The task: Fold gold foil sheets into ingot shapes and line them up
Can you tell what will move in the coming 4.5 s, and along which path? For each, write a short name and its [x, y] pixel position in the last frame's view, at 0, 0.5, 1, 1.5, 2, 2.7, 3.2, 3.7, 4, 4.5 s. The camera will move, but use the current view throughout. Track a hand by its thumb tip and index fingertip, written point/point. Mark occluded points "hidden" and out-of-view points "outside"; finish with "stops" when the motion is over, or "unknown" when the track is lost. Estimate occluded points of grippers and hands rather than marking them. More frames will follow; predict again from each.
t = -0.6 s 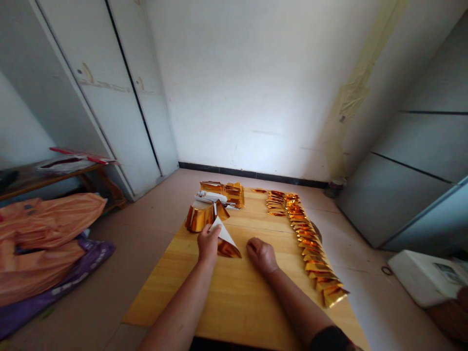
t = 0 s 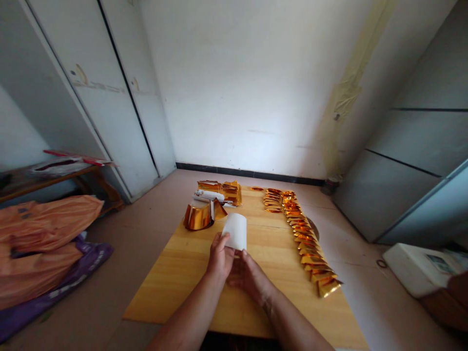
gold foil sheet with white back: [235, 232] [246, 256] [248, 262] [248, 250] [246, 251] stops
left hand: [230, 234]/[228, 234] [246, 276]/[243, 276] [233, 280]/[245, 268] [240, 253]/[242, 245] [238, 252]/[240, 247] [237, 249]/[237, 249] [236, 249]/[236, 248] [239, 255]/[238, 247] [237, 257]/[238, 246] [233, 257]/[238, 245]
right hand: [246, 246]/[232, 255] [255, 248]/[258, 228] [256, 253]/[257, 237] [256, 255]/[251, 248] [254, 244]/[255, 236] [254, 243]/[255, 240] [253, 243]/[252, 242] [247, 251]/[250, 247] [245, 256]/[250, 249] [257, 255]/[252, 251]

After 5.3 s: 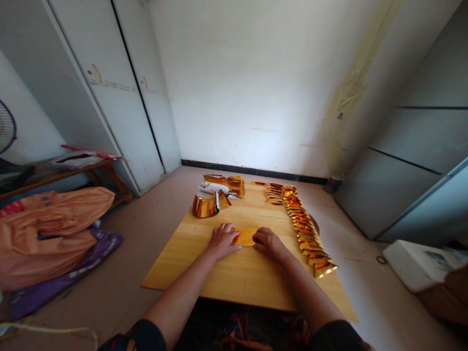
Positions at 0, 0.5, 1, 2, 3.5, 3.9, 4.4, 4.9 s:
left hand: [240, 247]/[241, 235] [238, 229]/[236, 233] [239, 227]/[236, 230] [238, 228]/[236, 227] [233, 233]/[238, 230] [233, 235]/[237, 230] [236, 237]/[237, 235] [236, 237]/[239, 234]
right hand: [255, 243]/[254, 244] [255, 229]/[255, 234] [254, 226]/[255, 229] [252, 229]/[252, 228] [259, 233]/[254, 229] stops

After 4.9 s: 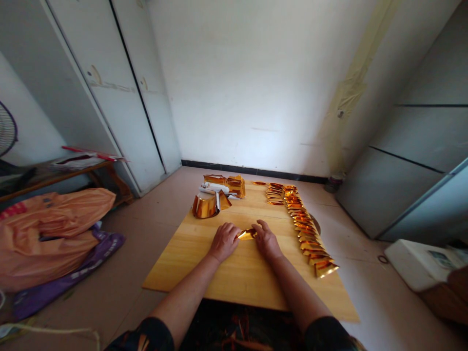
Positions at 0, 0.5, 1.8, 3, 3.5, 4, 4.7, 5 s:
left hand: [236, 237]/[240, 234] [237, 237]/[241, 236] [237, 238]/[237, 243] [241, 242]/[241, 243] [239, 242]/[242, 242] [235, 242]/[242, 243] [234, 243]/[241, 243] [234, 247]/[240, 248]
right hand: [259, 235]/[252, 228] [258, 234]/[252, 232] [258, 236]/[255, 237] [249, 240]/[253, 236] [256, 242]/[255, 239] [262, 237]/[257, 238] [262, 240]/[258, 235] [260, 241]/[257, 238]

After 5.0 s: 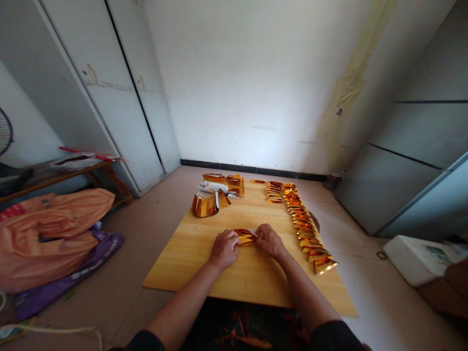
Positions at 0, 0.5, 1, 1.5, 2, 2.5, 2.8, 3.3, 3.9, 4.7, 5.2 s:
gold foil sheet with white back: [246, 237] [247, 239] [248, 241] [248, 244] [249, 244] [249, 245] [249, 246] [247, 248] [247, 249] [249, 249] [250, 246]
left hand: [234, 245]/[240, 246] [236, 244]/[239, 228] [234, 247]/[241, 245] [234, 249]/[242, 250] [242, 246]/[242, 250] [241, 246]/[241, 250] [241, 246]/[241, 250] [241, 246]/[239, 251] [244, 246]/[243, 250] [239, 251]/[245, 250] [249, 255]/[244, 254]
right hand: [259, 240]/[256, 236] [259, 244]/[255, 234] [265, 247]/[257, 248] [262, 247]/[257, 249] [260, 242]/[253, 227] [256, 239]/[251, 233] [256, 238]/[250, 231] [251, 245]/[247, 244] [252, 247]/[250, 246] [257, 260]/[256, 257] [255, 253]/[255, 256]

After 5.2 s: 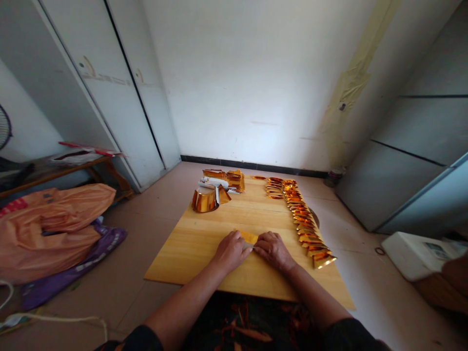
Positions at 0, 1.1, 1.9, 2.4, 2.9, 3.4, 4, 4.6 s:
left hand: [248, 249]/[244, 248] [246, 258]/[247, 251] [246, 260]/[249, 253] [247, 256]/[246, 254] [239, 244]/[241, 242] [238, 248]/[243, 246] [236, 251]/[243, 243] [235, 252]/[242, 241]
right hand: [255, 248]/[255, 250] [253, 242]/[255, 245] [259, 243]/[254, 239] [260, 240]/[255, 239] [248, 254]/[245, 256] [247, 252]/[244, 251] [248, 250]/[242, 245] [246, 252]/[241, 243]

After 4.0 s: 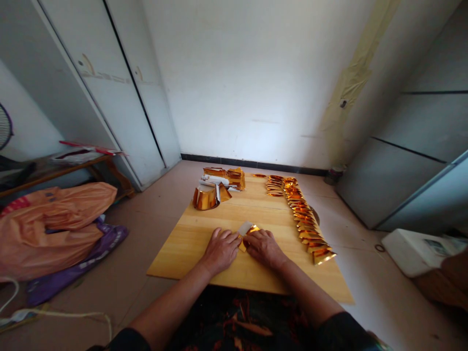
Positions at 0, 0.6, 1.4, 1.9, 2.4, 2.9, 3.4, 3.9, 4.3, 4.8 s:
right hand: [248, 247]/[243, 242] [247, 248]/[241, 240] [247, 249]/[241, 238] [243, 247]/[243, 245] [244, 246]/[243, 245] [245, 237]/[245, 241] [247, 239]/[246, 240] stops

